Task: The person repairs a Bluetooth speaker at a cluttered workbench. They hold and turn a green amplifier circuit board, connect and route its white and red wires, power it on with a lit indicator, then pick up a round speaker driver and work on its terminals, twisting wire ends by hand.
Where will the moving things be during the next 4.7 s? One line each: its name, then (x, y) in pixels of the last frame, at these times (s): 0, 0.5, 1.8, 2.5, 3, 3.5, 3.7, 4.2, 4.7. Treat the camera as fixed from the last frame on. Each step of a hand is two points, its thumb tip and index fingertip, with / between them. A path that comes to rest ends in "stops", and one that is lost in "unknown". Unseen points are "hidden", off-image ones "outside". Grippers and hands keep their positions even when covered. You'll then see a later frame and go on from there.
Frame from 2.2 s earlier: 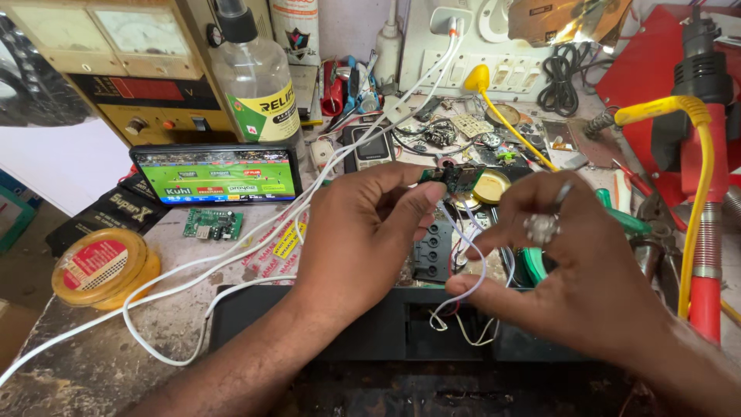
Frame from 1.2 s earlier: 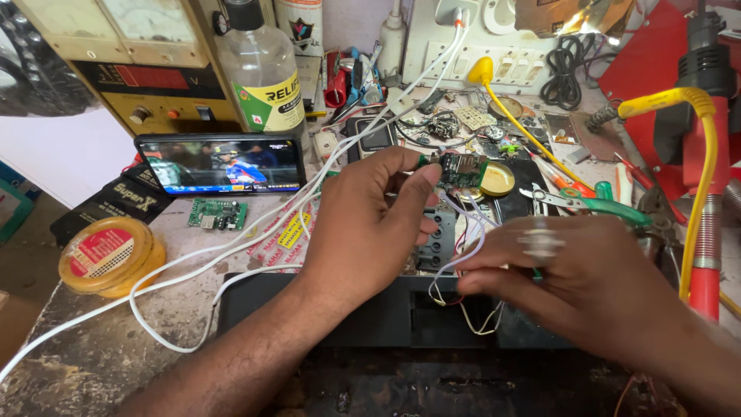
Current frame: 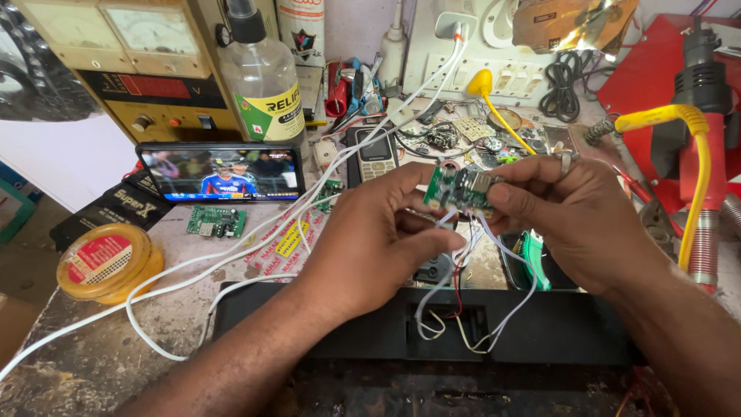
green amplifier circuit board with wires: (461, 189) (442, 207) (437, 210) (439, 215) (434, 210) (436, 205) (450, 193) (441, 211) (451, 205)
grey-white USB charging cable: (302, 228) (310, 254) (409, 145) (418, 130) (403, 128) (400, 109) (391, 97) (393, 132) (384, 101)
white speaker wire with connector: (531, 275) (518, 275) (514, 285) (518, 291) (509, 285) (517, 283) (515, 275) (529, 280) (521, 273)
left hand: (455, 240)/(454, 191) (394, 191)/(398, 158) (428, 227)/(445, 204) (450, 230)/(449, 220) (444, 224)/(444, 212) (449, 212)/(454, 198) (425, 182)/(451, 178) (417, 196)/(437, 212) (424, 192)/(454, 189)
right hand: (503, 195)/(493, 183) (479, 210)/(468, 199) (514, 159)/(501, 165) (505, 167)/(499, 164) (491, 186)/(501, 177) (496, 172)/(487, 164) (495, 181)/(472, 180) (488, 207)/(471, 197) (488, 196)/(476, 190)

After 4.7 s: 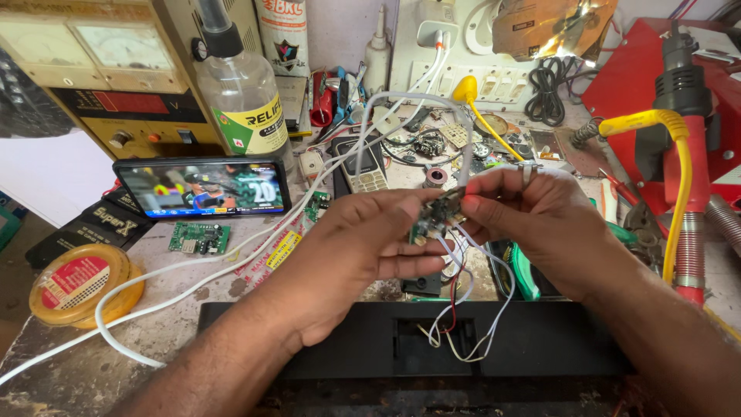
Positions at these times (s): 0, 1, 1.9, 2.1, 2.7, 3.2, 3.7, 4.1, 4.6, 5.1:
green amplifier circuit board with wires: (440, 213) (433, 225) (449, 219) (448, 220) (448, 216) (443, 216) (441, 212) (414, 189) (438, 198) (443, 203)
grey-white USB charging cable: (368, 110) (385, 116) (382, 125) (385, 122) (398, 129) (398, 130) (379, 111) (370, 112) (406, 132) (404, 126)
white speaker wire with connector: (512, 280) (474, 312) (475, 310) (474, 310) (472, 307) (472, 307) (475, 308) (497, 270) (517, 289) (527, 289)
left hand: (411, 202)/(442, 197) (454, 274)/(424, 187) (444, 253)/(429, 170) (443, 253)/(428, 171) (450, 273)/(427, 165) (463, 277)/(416, 155) (465, 269)/(417, 158) (429, 206)/(438, 174) (416, 197)/(452, 184) (415, 209)/(442, 178)
right hand: (477, 203)/(465, 197) (476, 234)/(451, 201) (494, 209)/(460, 202) (496, 211)/(464, 203) (489, 215)/(462, 204) (487, 221)/(462, 206) (488, 219)/(464, 205) (492, 209)/(474, 200) (481, 240)/(498, 212) (485, 232)/(507, 210)

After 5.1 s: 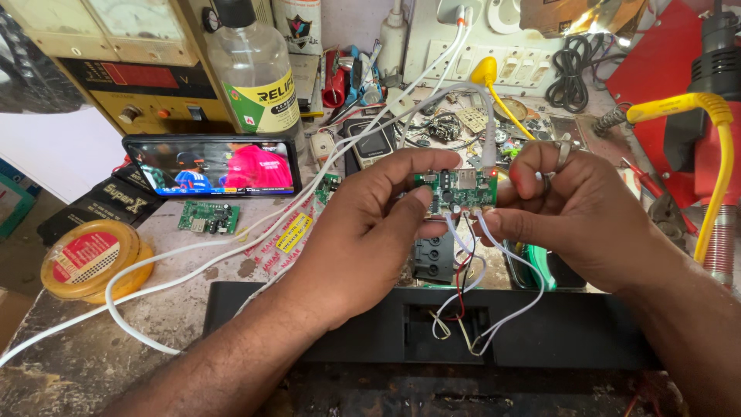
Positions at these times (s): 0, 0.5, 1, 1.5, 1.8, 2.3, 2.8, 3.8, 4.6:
green amplifier circuit board with wires: (456, 189) (450, 191) (460, 189) (459, 190) (465, 196) (466, 198) (468, 201) (462, 194) (468, 196)
grey-white USB charging cable: (419, 107) (420, 103) (422, 100) (418, 105) (417, 109) (417, 109) (407, 95) (401, 96) (408, 105)
white speaker wire with connector: (540, 279) (538, 280) (548, 278) (550, 279) (548, 287) (550, 287) (547, 293) (547, 280) (550, 284)
left hand: (428, 194)/(457, 163) (436, 208)/(450, 174) (438, 207)/(464, 167) (438, 212)/(464, 169) (441, 217)/(466, 172) (446, 232)/(466, 181) (452, 230)/(473, 179) (453, 227)/(465, 172) (452, 221)/(470, 177)
right hand: (498, 220)/(522, 198) (510, 219)/(526, 200) (500, 231)/(498, 211) (500, 235)/(499, 217) (511, 238)/(535, 211) (514, 232)/(526, 212) (510, 232)/(539, 226) (503, 225)/(531, 193) (510, 227)/(514, 206)

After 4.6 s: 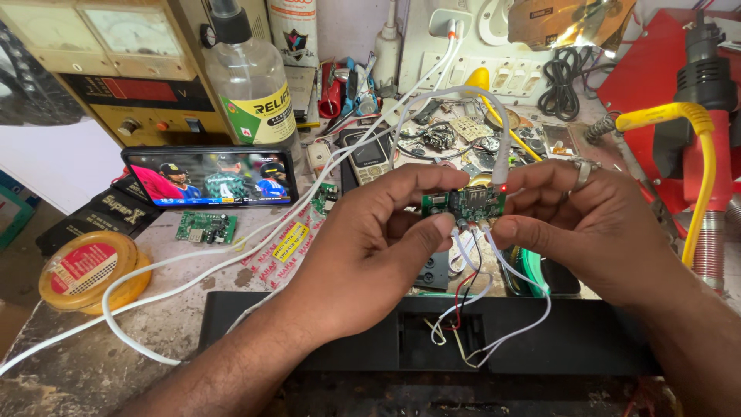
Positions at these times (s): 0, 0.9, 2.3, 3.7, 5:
green amplifier circuit board with wires: (463, 204) (464, 205) (466, 209) (462, 197) (426, 297)
long black speaker body: (426, 332) (426, 332) (426, 332) (426, 332) (421, 351)
grey-white USB charging cable: (403, 116) (405, 118) (405, 118) (410, 113) (400, 184)
white speaker wire with connector: (545, 291) (547, 289) (552, 294) (544, 291) (467, 395)
left hand: (447, 229)/(464, 186) (432, 214)/(445, 190) (437, 237)/(452, 191) (436, 207)/(438, 177) (380, 305)/(383, 275)
right hand: (506, 234)/(510, 214) (509, 229)/(515, 223) (511, 233)/(505, 199) (544, 247)/(536, 216) outside/(624, 304)

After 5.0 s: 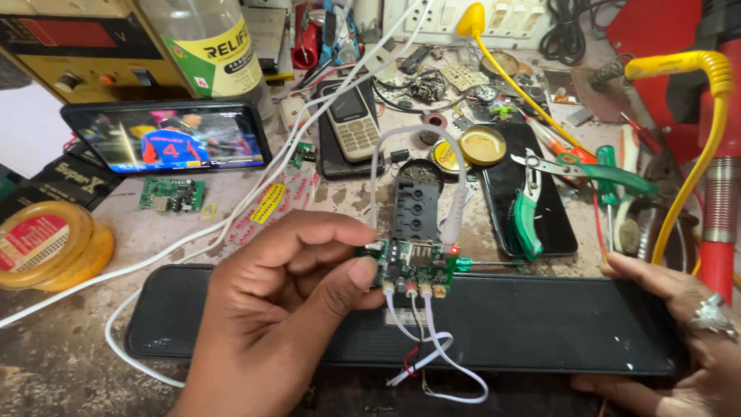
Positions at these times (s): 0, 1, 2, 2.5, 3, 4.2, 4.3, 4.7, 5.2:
green amplifier circuit board with wires: (410, 263) (400, 253) (398, 258) (398, 257) (401, 244) (426, 149) (425, 146) (417, 135) (421, 144)
long black speaker body: (405, 319) (404, 327) (404, 327) (404, 327) (391, 320) (422, 303) stops
grey-white USB charging cable: (380, 141) (361, 141) (365, 142) (364, 141) (362, 118) (379, 60) (378, 55) stops
white speaker wire with connector: (452, 363) (467, 342) (456, 353) (453, 354) (464, 343) (510, 232) (510, 231) (497, 241) (532, 216)
left hand: (360, 273)/(363, 241) (366, 271)/(375, 233) (361, 274)/(370, 235) (359, 274)/(368, 234) (363, 256)/(372, 215) (398, 164)/(402, 131) (396, 162)/(400, 129) (384, 152)/(388, 119) (394, 162)/(392, 128)
right hand: (577, 378)/(620, 264) (601, 329)/(599, 287) (639, 279)/(580, 280) (608, 367)/(591, 333) (543, 378)/(552, 297) (532, 223)/(527, 200) (520, 222)/(514, 196) (511, 286)/(513, 204) (491, 226)/(504, 184)

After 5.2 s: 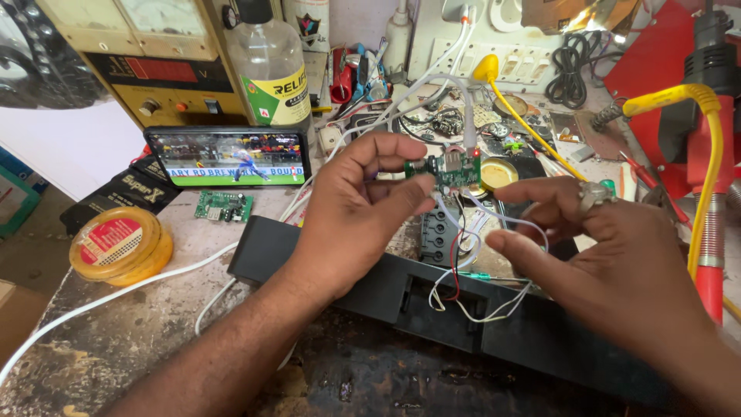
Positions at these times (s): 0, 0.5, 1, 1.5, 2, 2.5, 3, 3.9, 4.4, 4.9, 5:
green amplifier circuit board with wires: (446, 170) (453, 180) (457, 183) (459, 187) (466, 188) stops
grey-white USB charging cable: (411, 90) (410, 96) (413, 94) (412, 100) stops
white speaker wire with connector: (543, 237) (515, 277) (511, 287) (517, 286) (526, 287) (523, 291) (544, 231) (565, 227) (568, 228) (558, 233) (563, 238)
left hand: (421, 184)/(420, 155) (443, 206)/(431, 173) (445, 210)/(437, 175) (449, 213)/(441, 180) (449, 207)/(447, 176) (450, 208)/(447, 179) (451, 209)/(449, 179) (437, 198)/(436, 168) (440, 204)/(444, 174) (446, 204)/(459, 162) (446, 204)/(461, 164)
right hand: (506, 245)/(517, 209) (487, 218)/(485, 197) (501, 216)/(493, 207) (506, 220)/(490, 208) (509, 221)/(505, 210) (511, 219)/(507, 210) (510, 219)/(511, 207) (521, 215)/(520, 211) (523, 218)/(522, 210) (519, 217)/(523, 204) (520, 219)/(518, 204)

